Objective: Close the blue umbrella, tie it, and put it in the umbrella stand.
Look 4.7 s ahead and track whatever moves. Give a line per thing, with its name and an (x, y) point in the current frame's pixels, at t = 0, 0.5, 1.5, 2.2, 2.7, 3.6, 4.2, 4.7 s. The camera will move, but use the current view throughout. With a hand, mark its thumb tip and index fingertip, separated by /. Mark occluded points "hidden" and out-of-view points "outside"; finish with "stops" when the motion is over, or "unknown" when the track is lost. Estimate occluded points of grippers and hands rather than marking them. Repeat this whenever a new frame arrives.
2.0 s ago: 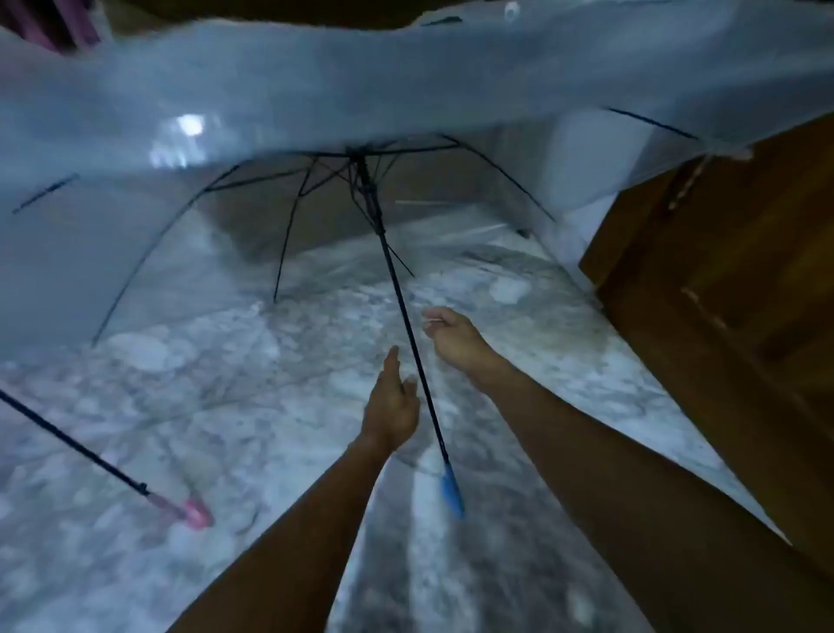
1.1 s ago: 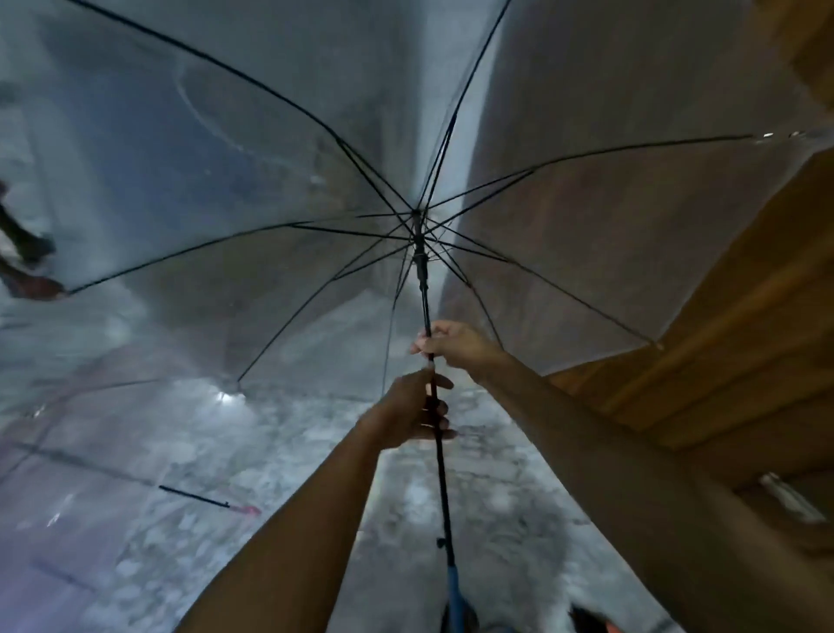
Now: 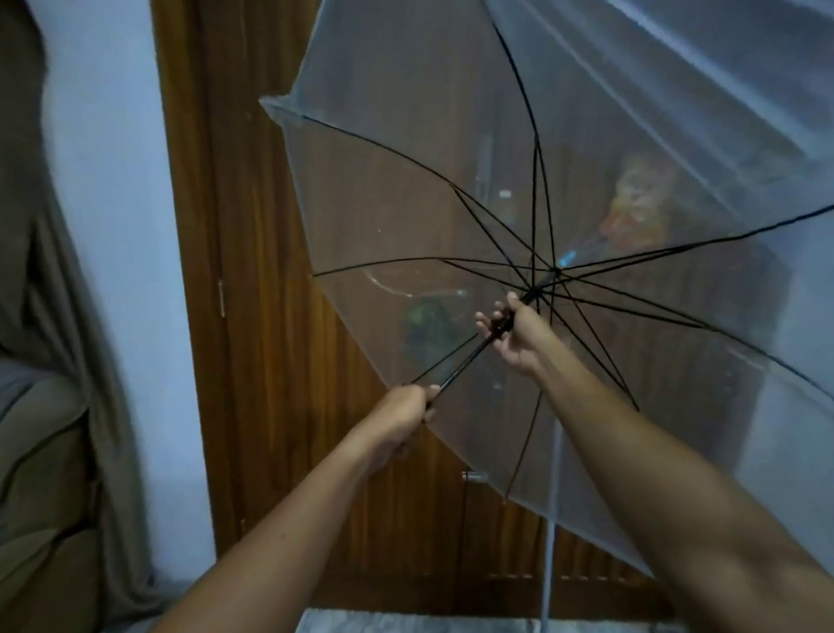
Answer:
clear blue umbrella with blue handle: (541, 287) (692, 269) (767, 294) (825, 264) (749, 318) (622, 302) (636, 264) (636, 372)
left hand: (432, 381)/(426, 412) (600, 381)/(620, 420) (670, 405)/(695, 427) (671, 409)/(688, 450) (653, 407)/(677, 448) (615, 325)/(586, 320) (666, 308)/(654, 320) (655, 413)/(616, 342)
right hand: (510, 297)/(497, 310) (613, 318)/(618, 336) (676, 341)/(696, 361) (710, 312)/(718, 331) (648, 365)/(627, 364) (639, 432)/(644, 442) (650, 403)/(652, 298) (676, 330)/(657, 322)

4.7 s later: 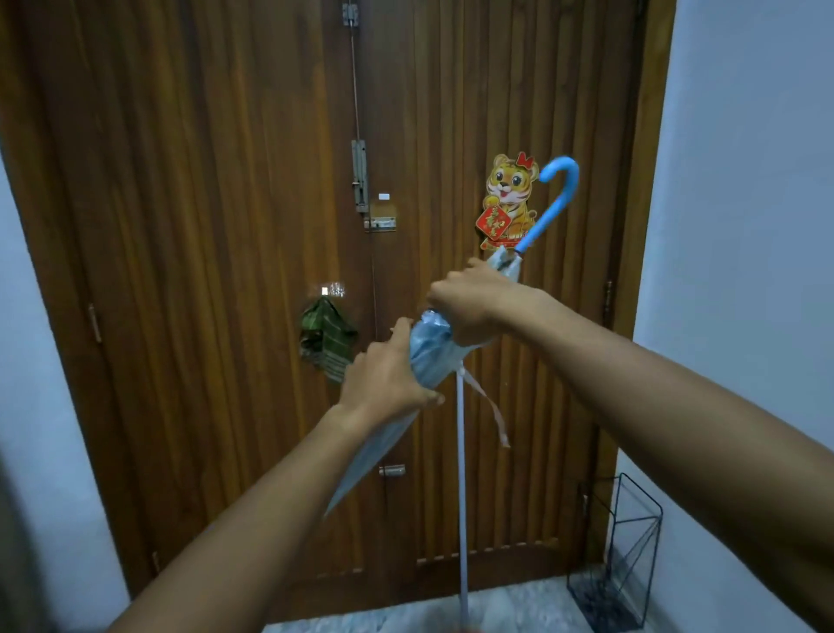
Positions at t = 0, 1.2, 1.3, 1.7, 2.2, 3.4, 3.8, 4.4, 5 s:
clear blue umbrella with blue handle: (417, 365) (358, 393) (362, 393) (382, 385) (363, 389) (362, 387) (360, 372) (358, 370) (367, 399)
left hand: (443, 399)/(415, 338) (369, 358)/(371, 351) (373, 357)/(374, 349) (398, 366)/(398, 357) (397, 351)/(386, 341) (396, 358)/(386, 345) (390, 351)/(383, 343) (387, 346)/(375, 336) (395, 360)/(391, 358)
right hand: (452, 324)/(438, 319) (443, 315)/(446, 322) (444, 320)/(447, 326) (442, 342)/(429, 344) (428, 320)/(432, 331) (448, 316)/(435, 303) (449, 318)/(428, 315) (450, 360)/(454, 355) (452, 347)/(454, 356)

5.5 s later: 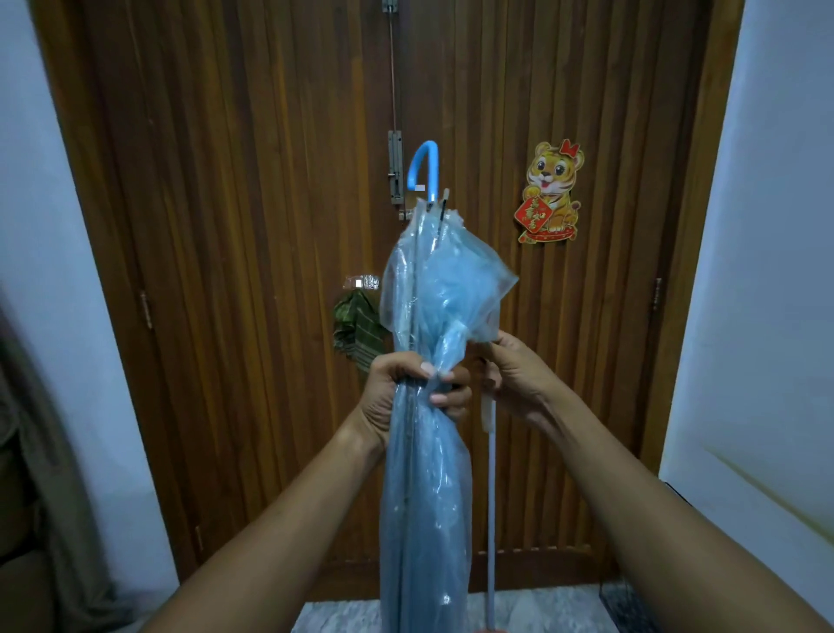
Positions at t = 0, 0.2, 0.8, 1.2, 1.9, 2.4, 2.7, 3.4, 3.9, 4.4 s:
clear blue umbrella with blue handle: (427, 398) (423, 405) (430, 403) (382, 427) (409, 393) (435, 384) (423, 388) (449, 409) (419, 413) (436, 413)
left hand: (445, 375)/(458, 363) (442, 372)/(467, 371) (448, 380)/(450, 373) (397, 407)/(392, 393) (425, 402)/(452, 388) (460, 399)/(461, 379) (441, 414)/(448, 403) (443, 402)/(449, 391) (430, 423)/(433, 394) (434, 419)/(482, 413)
right hand: (458, 337)/(453, 341) (457, 335)/(441, 322) (449, 335)/(465, 339) (430, 336)/(449, 346) (443, 344)/(437, 351) (451, 337)/(470, 341) (438, 351)/(457, 353) (454, 352)/(461, 342) (445, 361)/(457, 367) (455, 361)/(450, 358)

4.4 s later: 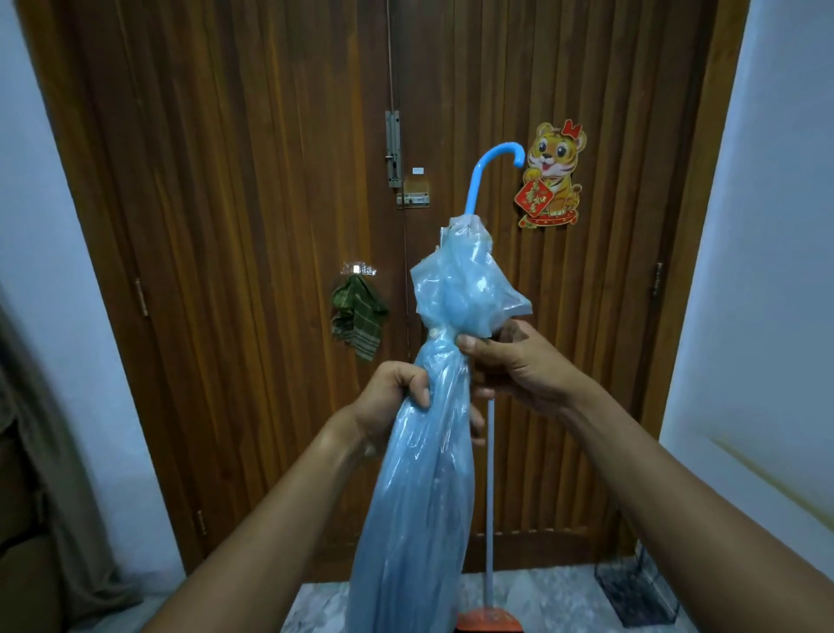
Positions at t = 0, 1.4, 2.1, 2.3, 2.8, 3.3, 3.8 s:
clear blue umbrella with blue handle: (437, 398) (454, 400) (437, 398) (436, 390) (447, 387) (515, 397) (611, 376)
left hand: (435, 404)/(483, 397) (476, 399)/(444, 348) (461, 410)/(455, 356) (455, 408)/(457, 350) (458, 413)/(467, 365) (514, 421)/(527, 379) (617, 364)/(618, 368)
right hand: (456, 345)/(450, 343) (445, 337)/(461, 344) (446, 349)/(447, 346) (455, 341)/(457, 345) (468, 349)/(465, 351) (529, 351)/(519, 355) (613, 346)/(601, 339)

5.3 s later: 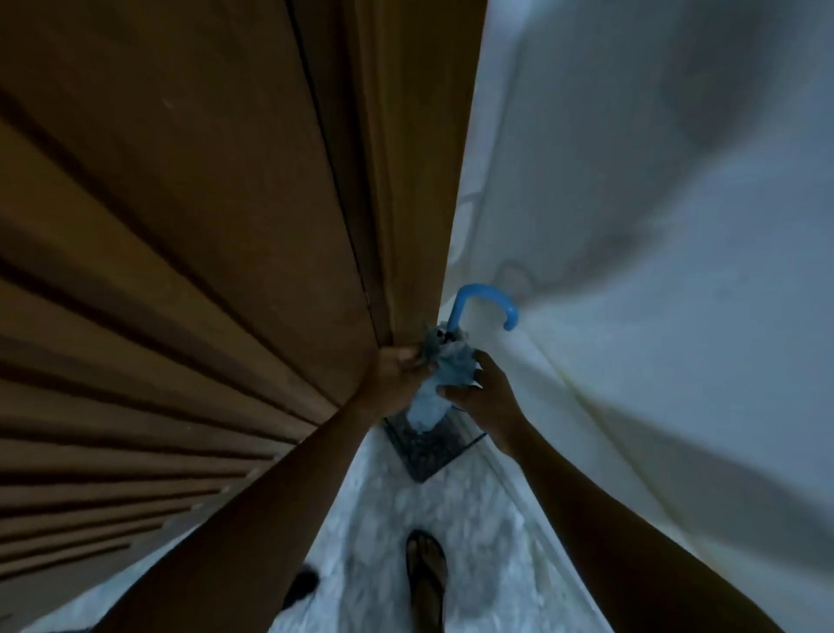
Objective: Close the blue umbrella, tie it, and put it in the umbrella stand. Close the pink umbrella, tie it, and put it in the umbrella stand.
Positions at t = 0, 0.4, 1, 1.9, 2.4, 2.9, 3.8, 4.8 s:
clear blue umbrella with blue handle: (443, 376) (442, 387) (431, 395) stops
left hand: (423, 371)/(433, 370) (429, 370)/(438, 366) (156, 607)/(176, 574) unknown
right hand: (442, 397)/(458, 360) (441, 385)/(444, 370) (260, 535)/(262, 519) unknown

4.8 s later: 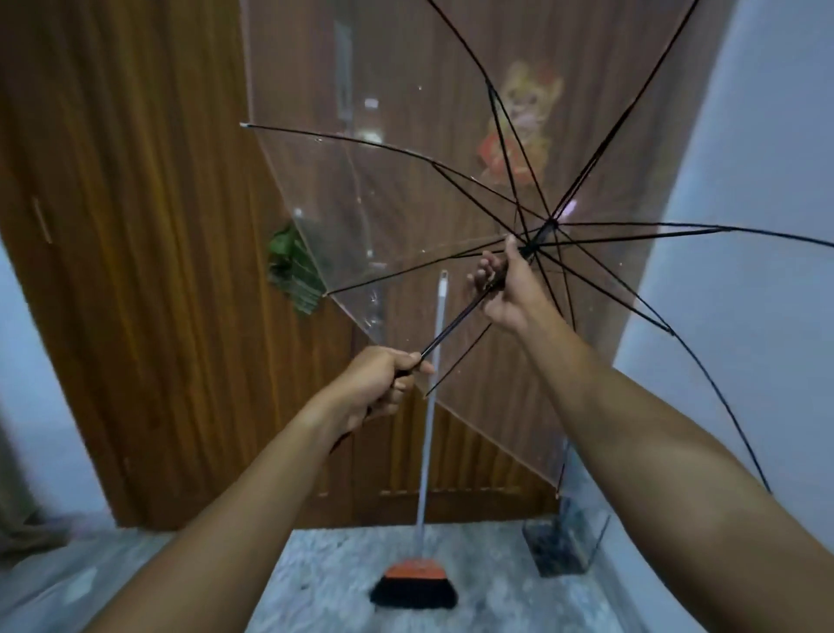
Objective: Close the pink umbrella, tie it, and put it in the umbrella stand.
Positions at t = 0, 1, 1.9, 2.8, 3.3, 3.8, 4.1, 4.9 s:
clear pink umbrella with pink handle: (528, 248) (580, 190) (520, 236) (477, 255) (374, 244) (373, 213) (424, 223) (357, 234)
left hand: (413, 356)/(431, 373) (434, 378)/(444, 398) (454, 356)/(467, 378) (433, 352)/(446, 377) (405, 265)/(385, 264) (396, 264)/(386, 242) (421, 240)/(443, 267) (406, 243)/(427, 267)
right hand: (508, 238)/(487, 262) (548, 210)/(556, 235) (484, 263)/(496, 285) (446, 298)/(432, 316) (374, 316)/(380, 339) (384, 289)/(427, 238) (421, 304)/(456, 262) (391, 332)/(410, 286)

